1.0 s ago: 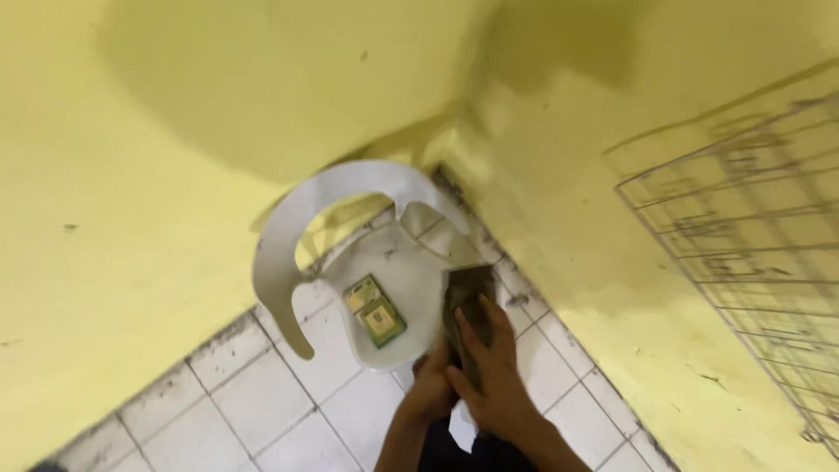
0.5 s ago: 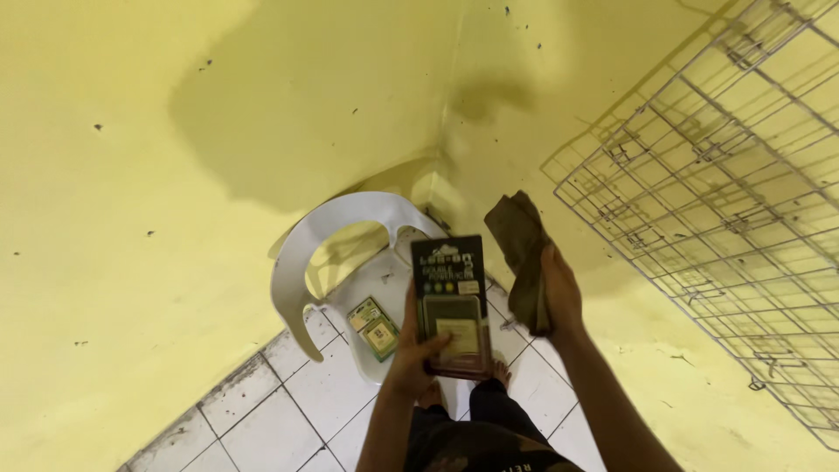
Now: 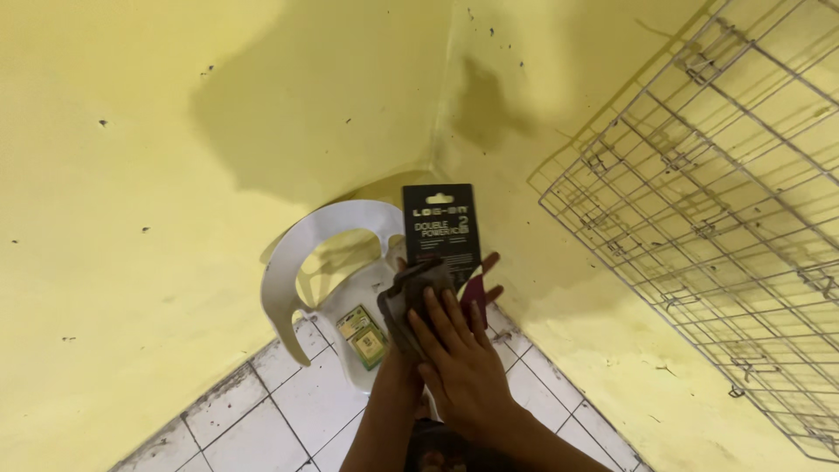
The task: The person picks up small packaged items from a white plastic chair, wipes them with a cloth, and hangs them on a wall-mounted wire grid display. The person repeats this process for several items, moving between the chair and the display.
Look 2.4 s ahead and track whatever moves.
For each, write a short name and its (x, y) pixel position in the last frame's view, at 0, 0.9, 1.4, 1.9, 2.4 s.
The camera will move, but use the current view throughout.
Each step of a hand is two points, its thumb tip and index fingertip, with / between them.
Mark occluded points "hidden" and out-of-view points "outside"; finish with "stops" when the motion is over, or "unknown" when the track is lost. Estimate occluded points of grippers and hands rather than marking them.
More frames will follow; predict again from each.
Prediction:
black Log-On battery package: (443, 254) (393, 346) (357, 379) (511, 353) outside
dark brown cloth: (413, 305) (384, 258) (381, 285) (411, 315) hidden
left hand: (421, 268)/(453, 238) (355, 350)/(412, 344) (344, 388)/(343, 369) (503, 357)/(501, 338) outside
right hand: (421, 360)/(412, 305) (416, 243)/(413, 245) (408, 280)/(413, 285) (541, 367)/(534, 356) outside

